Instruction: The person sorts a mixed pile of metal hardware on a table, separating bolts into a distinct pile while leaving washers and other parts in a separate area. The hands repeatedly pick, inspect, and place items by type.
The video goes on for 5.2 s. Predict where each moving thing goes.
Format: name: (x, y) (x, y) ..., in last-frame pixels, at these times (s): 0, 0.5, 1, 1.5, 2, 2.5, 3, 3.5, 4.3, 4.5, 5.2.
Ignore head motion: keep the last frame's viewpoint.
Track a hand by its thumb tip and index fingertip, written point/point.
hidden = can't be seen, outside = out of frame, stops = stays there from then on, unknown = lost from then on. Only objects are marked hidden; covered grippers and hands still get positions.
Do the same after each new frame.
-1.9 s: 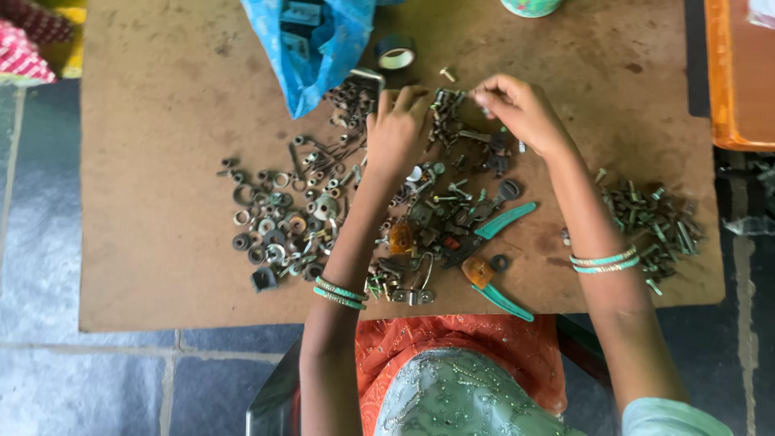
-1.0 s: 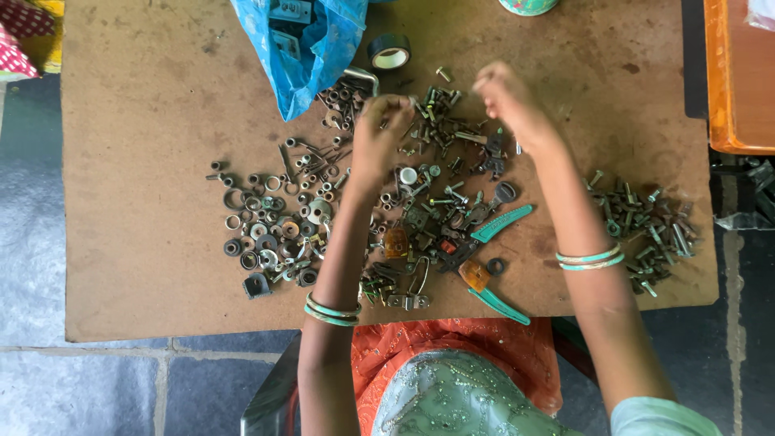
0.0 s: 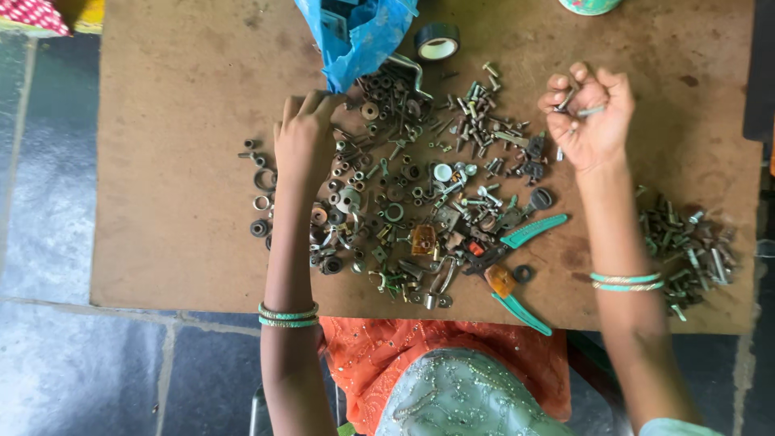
handful of bolts: (574, 104) (572, 107) (570, 110) (568, 113) hidden hidden hidden (538, 97) (510, 85) (526, 91) (572, 108)
left hand: (330, 118)/(346, 98) (330, 84)/(334, 76) (426, 77)/(429, 74) (481, 111)/(469, 100) (496, 235)/(496, 207) (495, 295)/(507, 267) (449, 122)/(456, 86) (436, 116)/(445, 102) (416, 94)/(437, 87) (387, 107)/(387, 76) (451, 79)/(450, 68)
right hand: (602, 75)/(585, 88) (509, 75)/(513, 73) (493, 104)/(499, 95) (573, 57)/(555, 79) (565, 82)/(553, 90) (525, 86)/(519, 89) (491, 104)/(491, 88) (535, 96)/(522, 98) (505, 57)/(500, 71) (463, 95)/(461, 85) (600, 78)/(572, 89)

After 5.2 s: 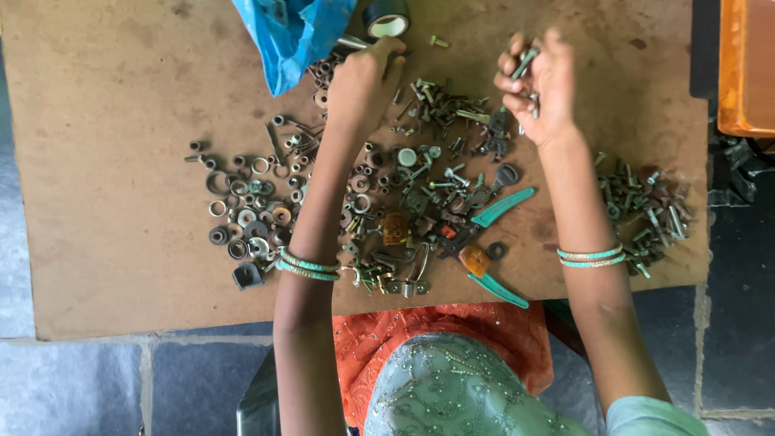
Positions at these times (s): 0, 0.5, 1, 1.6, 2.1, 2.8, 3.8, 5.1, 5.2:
pile of bolts: (642, 213) (642, 213) (642, 213) (642, 213) (642, 213) (626, 206) (614, 223) (624, 200) (624, 200)
handful of bolts: (527, 75) (595, 108) hidden hidden (546, 169) hidden hidden hidden hidden
left hand: (401, 60)/(399, 48) (385, 56)/(388, 53) (376, 73)/(383, 66) (372, 68)/(372, 54) (446, 96)/(471, 104) (593, 170)/(608, 180) (523, 239)/(516, 162) (527, 197)/(546, 130) (505, 183)/(515, 118)
right hand: (550, 41)/(524, 57) (603, 72)/(585, 63) (435, 86)/(434, 70) (425, 112)/(428, 100) (554, 140)/(548, 145) (648, 202)/(645, 183) (552, 287)/(636, 251) (763, 236)/(729, 203) (753, 226)/(720, 200)

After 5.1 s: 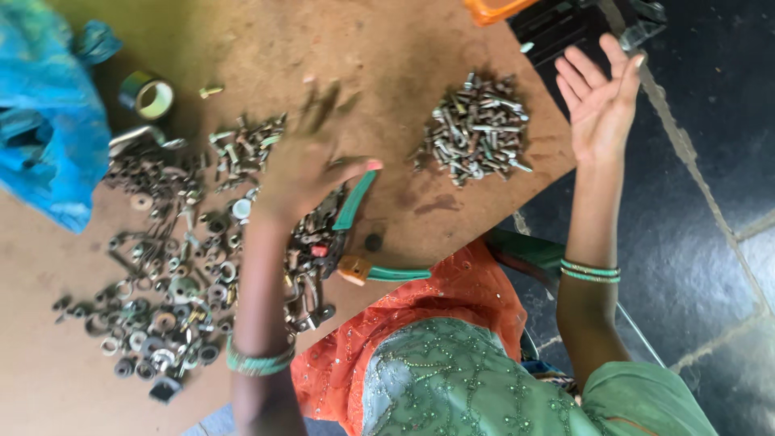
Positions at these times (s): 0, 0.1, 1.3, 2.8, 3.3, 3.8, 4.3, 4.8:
left hand: (379, 172)/(355, 93) (340, 179)/(307, 107) (254, 304)/(214, 291) (175, 213)/(146, 179) (174, 191)/(128, 167) (158, 212)/(130, 195) (187, 196)/(153, 182) (165, 161)/(146, 146)
right hand: (646, 59)/(605, 34) (632, 54)/(595, 36) (180, 216)/(164, 210) (211, 218)/(184, 210) (214, 147)/(204, 155) (250, 132)/(222, 121) (321, 93)/(316, 106) (240, 127)/(229, 109)

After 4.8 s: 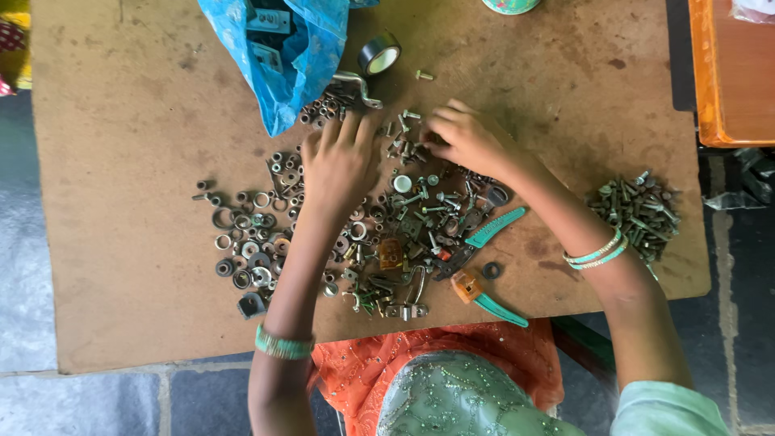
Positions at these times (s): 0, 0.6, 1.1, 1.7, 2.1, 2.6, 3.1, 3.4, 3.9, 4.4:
handful of bolts: hidden hidden hidden hidden hidden (398, 142) (445, 129) (468, 122) (476, 130) (483, 133)
left hand: (377, 141)/(370, 124) (355, 80)/(367, 78) (362, 110)/(366, 130) (394, 146)/(377, 140) (394, 154)/(385, 149) (384, 163)/(381, 151) (344, 140)/(348, 149) (382, 163)/(383, 131) (374, 167)/(379, 147) (367, 166)/(371, 158)
right hand: (427, 148)/(430, 132) (486, 140)/(480, 139) (406, 169)/(412, 150) (423, 180)/(421, 150) (437, 157)/(428, 148) (407, 153)/(394, 140) (429, 104)/(445, 126) (464, 85)/(466, 110) (458, 122)/(465, 125) (473, 105)/(467, 122)

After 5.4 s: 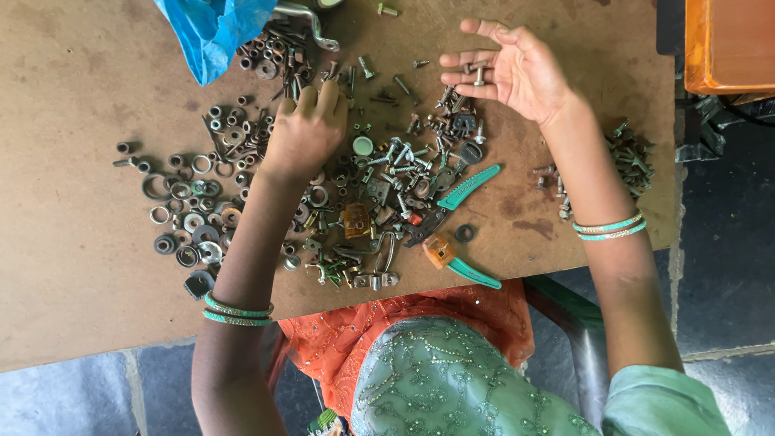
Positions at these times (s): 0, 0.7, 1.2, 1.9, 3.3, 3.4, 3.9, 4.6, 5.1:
handful of bolts: (477, 73) (462, 91) (462, 84) (475, 81) (476, 67) (478, 70) (417, 148) hidden hidden
left hand: (328, 113)/(329, 102) (334, 105)/(332, 103) (336, 115)/(329, 96) (203, 72)/(228, 79) (319, 86)/(314, 66) (324, 92)/(322, 68) (381, 178)/(394, 153) (263, 217)/(279, 205) (237, 238)/(254, 252)
right hand: (500, 33)/(463, 26) (447, 102)/(449, 88) (448, 66)/(451, 79) (487, 49)/(486, 69) (473, 15)/(470, 57) (479, 24)/(472, 62) (422, 156)/(406, 146) (531, 117)/(519, 120) (464, 122)/(455, 98)

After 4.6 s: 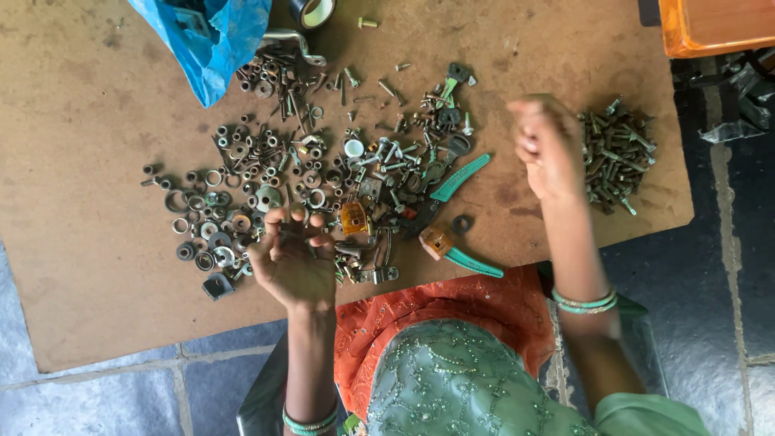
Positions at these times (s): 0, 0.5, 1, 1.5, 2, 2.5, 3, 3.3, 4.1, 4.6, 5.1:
handful of bolts: hidden hidden hidden (446, 126) hidden hidden hidden (433, 257) hidden hidden hidden
left hand: (271, 229)/(285, 217) (249, 249)/(266, 262) (265, 283)/(269, 281) (223, 317)/(213, 304) (320, 284)/(310, 273) (347, 285)/(336, 276) (334, 278)/(320, 276) (310, 285)/(302, 275) (228, 329)/(253, 343) (328, 279)/(317, 262) (391, 279)/(393, 249)
right hand: (533, 110)/(520, 113) (461, 121)/(450, 97) (409, 115)/(403, 103) (451, 79)/(452, 113) (396, 233)/(376, 214) (374, 271)/(374, 257) (366, 276)/(363, 257) (423, 236)/(427, 252) (426, 352)/(427, 349) (471, 311)/(481, 317) (440, 267)/(421, 243)

